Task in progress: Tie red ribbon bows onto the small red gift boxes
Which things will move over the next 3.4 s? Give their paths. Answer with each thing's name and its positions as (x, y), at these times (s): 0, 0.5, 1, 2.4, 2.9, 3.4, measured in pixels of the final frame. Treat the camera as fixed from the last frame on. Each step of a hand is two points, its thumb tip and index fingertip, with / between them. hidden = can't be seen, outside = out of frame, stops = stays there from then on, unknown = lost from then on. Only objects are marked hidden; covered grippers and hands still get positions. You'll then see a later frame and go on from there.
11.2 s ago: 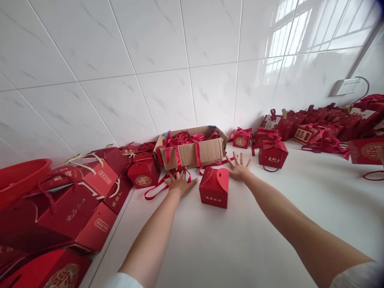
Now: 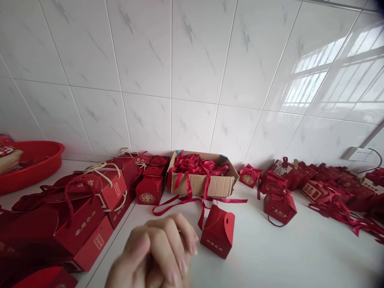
red satin ribbon: (189, 184) (189, 184) (189, 184) (222, 250) (231, 273) (232, 270)
left hand: (146, 224)/(155, 273) (82, 191)/(126, 174) (174, 178)/(176, 178) outside (211, 253)/(200, 265) (226, 258)/(219, 262)

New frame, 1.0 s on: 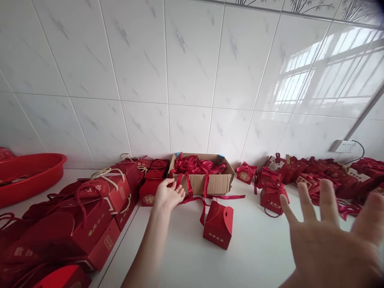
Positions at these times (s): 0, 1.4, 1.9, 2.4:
red satin ribbon: (190, 186) (221, 236) (230, 255) (230, 253)
left hand: (175, 179)/(177, 179) outside (211, 237)/(203, 248) (224, 241)/(219, 245)
right hand: (355, 244)/(383, 193) (235, 197)/(230, 200) (252, 209)/(241, 206) (219, 233)/(230, 247)

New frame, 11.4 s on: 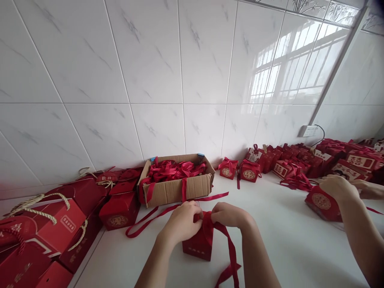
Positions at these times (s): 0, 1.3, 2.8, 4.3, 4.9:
small red gift box with gold lettering: (200, 238) (193, 235) (197, 237) (194, 257) (194, 257)
red satin ribbon: (230, 248) (212, 235) (222, 254) (214, 227) (212, 222)
left hand: (199, 220)/(201, 227) (187, 230)/(182, 225) (184, 214)/(187, 219) (145, 194)/(145, 197) (159, 202)/(157, 191)
right hand: (235, 210)/(236, 214) (218, 191)/(219, 198) (191, 213)/(190, 219) (222, 219)/(219, 215) (231, 196)/(226, 203)

